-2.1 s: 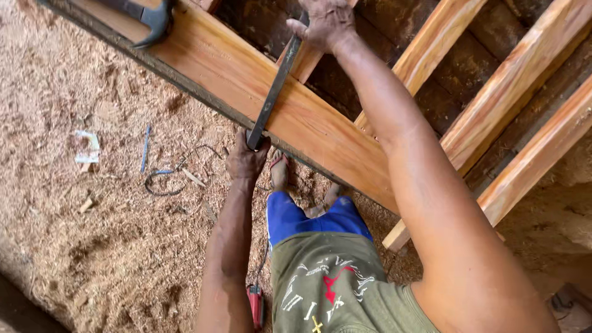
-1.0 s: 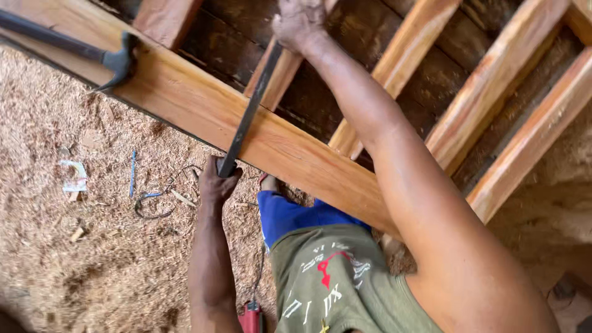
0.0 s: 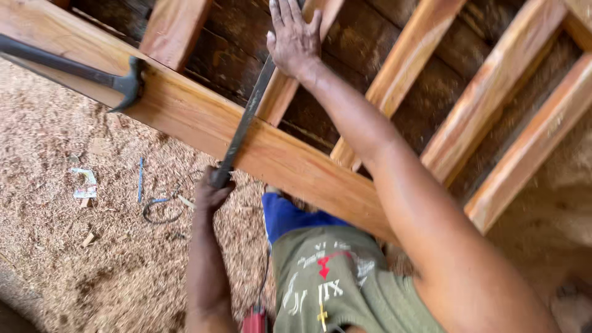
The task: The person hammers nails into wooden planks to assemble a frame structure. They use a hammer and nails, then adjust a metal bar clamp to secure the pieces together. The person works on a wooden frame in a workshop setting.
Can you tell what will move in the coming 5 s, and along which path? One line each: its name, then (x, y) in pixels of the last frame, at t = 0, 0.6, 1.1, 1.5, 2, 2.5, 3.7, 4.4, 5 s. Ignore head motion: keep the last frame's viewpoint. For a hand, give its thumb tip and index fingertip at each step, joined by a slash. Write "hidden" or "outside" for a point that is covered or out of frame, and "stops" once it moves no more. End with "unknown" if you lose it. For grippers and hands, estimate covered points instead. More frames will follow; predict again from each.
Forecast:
long metal bar clamp: (250, 111) (281, 121) (272, 120) (330, 129) (339, 133) (356, 161) (375, 165) (381, 171) (392, 174)
left hand: (235, 183)/(223, 175) (263, 198)/(251, 185) (251, 195)/(242, 178) (297, 216)/(283, 195) (303, 218)/(289, 202) (320, 231)/(309, 208) (339, 234)/(326, 227) (359, 235)/(346, 226) (367, 234)/(349, 221)
right hand: (276, 35)/(279, 2) (289, 46)/(289, 11) (314, 59)/(319, 28) (342, 78)/(345, 46) (360, 91)/(368, 60) (386, 109)/(394, 84) (388, 129)/(438, 102) (389, 187)/(425, 167) (406, 236)/(444, 219)

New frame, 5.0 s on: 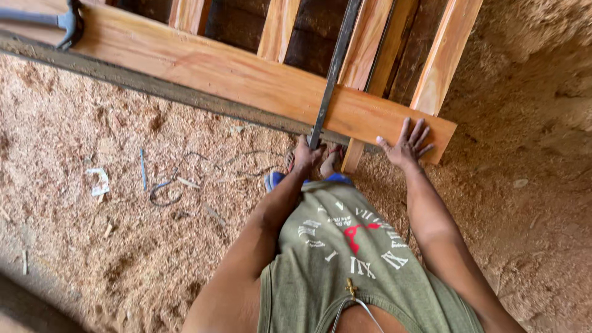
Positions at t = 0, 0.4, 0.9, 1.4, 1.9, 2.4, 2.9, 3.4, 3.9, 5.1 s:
long metal bar clamp: (335, 72) (317, 78) (325, 78) (326, 77) (321, 62) (316, 84) (309, 103) (304, 119) (301, 119) (294, 105)
narrow yellowish wooden strip: (392, 51) (392, 51) (392, 51) (392, 51) (392, 51) (392, 51) (392, 51) (392, 51) (392, 51) (383, 62)
left hand: (329, 142)/(312, 136) (313, 139)/(295, 134) (314, 144)/(300, 137) (316, 149)/(300, 138) (310, 151)/(291, 135) (308, 146)/(289, 131) (307, 172)/(285, 147) (294, 166)/(284, 152) (315, 182)/(305, 179) (375, 145)/(366, 140)
right hand: (375, 140)/(411, 116) (375, 144)/(412, 119) (369, 137)/(407, 112) (328, 18)/(345, 13) outside (319, 49)/(323, 40) (319, 114)/(319, 107) (294, 143)/(296, 137) (399, 155)/(398, 162) (447, 117)/(414, 124)

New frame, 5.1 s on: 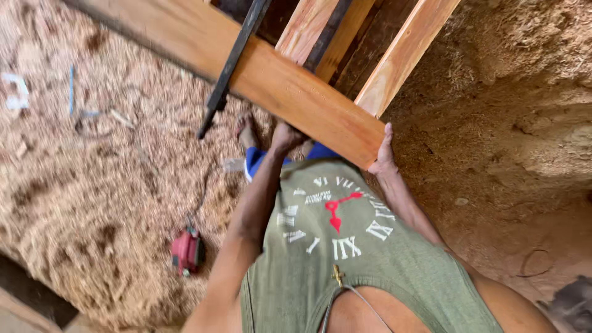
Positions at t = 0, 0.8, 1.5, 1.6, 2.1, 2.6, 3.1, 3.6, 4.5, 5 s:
long metal bar clamp: (231, 63) (255, 60) (258, 38) (255, 33) (250, 25) (269, 20) (245, 57) (257, 54) (249, 50) (234, 26)
left hand: (313, 133)/(306, 125) (226, 128)/(215, 124) (177, 89)/(176, 86) (180, 90)/(178, 89) (263, 131)/(261, 139) (210, 103)/(197, 95) (211, 143)/(207, 148) (235, 122)/(231, 123) (237, 165)/(237, 162) (232, 138)/(231, 136)
right hand: (393, 123)/(363, 121) (355, 105)/(374, 88) (239, 71)/(235, 69) (234, 69)/(231, 68) (223, 76)/(220, 78) (221, 92)/(222, 96) (218, 95)/(221, 100) (220, 101)/(223, 104) (212, 106)/(213, 110) (206, 115)/(214, 121)

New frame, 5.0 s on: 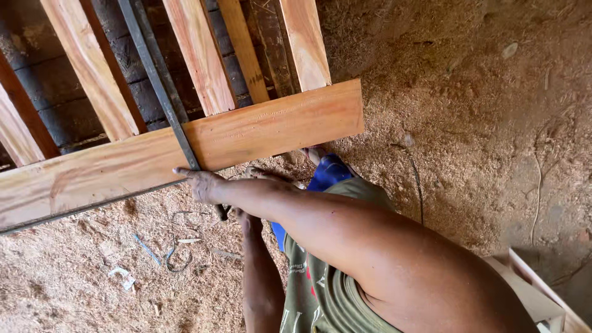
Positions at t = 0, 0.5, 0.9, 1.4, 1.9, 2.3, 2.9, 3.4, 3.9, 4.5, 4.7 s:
long metal bar clamp: (168, 109) (203, 127) (206, 128) (212, 121) (228, 114) (230, 95) (253, 76) (254, 78) (238, 81) (210, 93) (199, 99)
left hand: (248, 185)/(247, 183) (188, 195)/(183, 188) (192, 215)/(195, 209) (264, 181)/(269, 177) (257, 166)/(252, 159) (271, 164)/(271, 157) (287, 183)/(287, 179) (267, 208)/(280, 200) (248, 209)/(235, 198) (221, 198)/(215, 201) (217, 198)/(211, 207)
right hand: (211, 189)/(220, 188) (206, 181)/(211, 185) (214, 168)/(219, 167) (211, 161)/(215, 166) (225, 165)/(225, 165) (237, 174)/(229, 164) (238, 176)/(238, 175) (250, 186)/(250, 186) (252, 183)/(250, 181) (231, 179)/(233, 176) (221, 180)/(226, 179)

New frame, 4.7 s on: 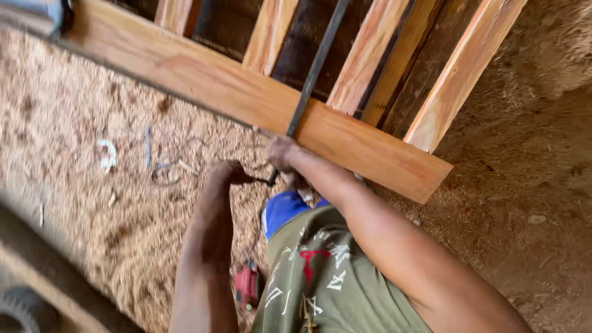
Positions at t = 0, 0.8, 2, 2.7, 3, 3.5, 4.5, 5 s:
long metal bar clamp: (308, 90) (293, 100) (287, 107) (304, 102) (308, 113) (309, 130) (312, 148) (317, 155)
left hand: (259, 171)/(245, 172) (240, 166)/(234, 175) (246, 175)/(250, 168) (273, 181)/(268, 171) (283, 189)/(280, 181) (269, 190)/(266, 181) (272, 214)/(297, 197) (277, 207)/(291, 202)
right hand: (273, 160)/(277, 162) (271, 150)/(270, 150) (280, 143)/(275, 143) (288, 150)/(285, 147) (292, 174)/(285, 151) (291, 184)/(299, 178) (284, 187)/(286, 198) (284, 197)/(286, 209)

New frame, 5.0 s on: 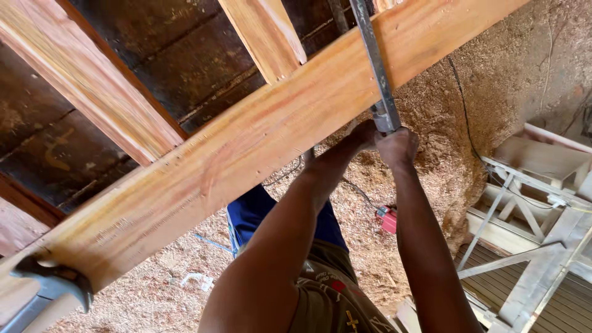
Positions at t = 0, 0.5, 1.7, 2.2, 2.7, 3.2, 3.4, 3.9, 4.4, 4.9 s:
long metal bar clamp: (377, 67) (382, 77) (343, 29) outside (372, 14) (388, 26) (388, 62) stops
claw hammer: (44, 296) (44, 296) (44, 296) (44, 296) (44, 296) (44, 296) (44, 296) (44, 296) (54, 310) (90, 280)
metal try square: hidden hidden hidden hidden outside outside outside (196, 97) (305, 123) (297, 37)
left hand: (392, 148)/(390, 130) (380, 152)/(377, 146) (363, 140)/(338, 136) (301, 147)/(285, 150) outside outside outside (220, 180)/(213, 173) (88, 224)/(58, 229) (116, 212)/(100, 215)
right hand: (376, 135)/(389, 140) (380, 141)/(391, 142) (345, 130)/(345, 130) (358, 120)/(360, 122) (383, 127)/(388, 123) (376, 143)/(398, 124) (347, 151)/(359, 135) (245, 170)/(229, 142) (320, 134)/(298, 131) (315, 78)/(307, 58)

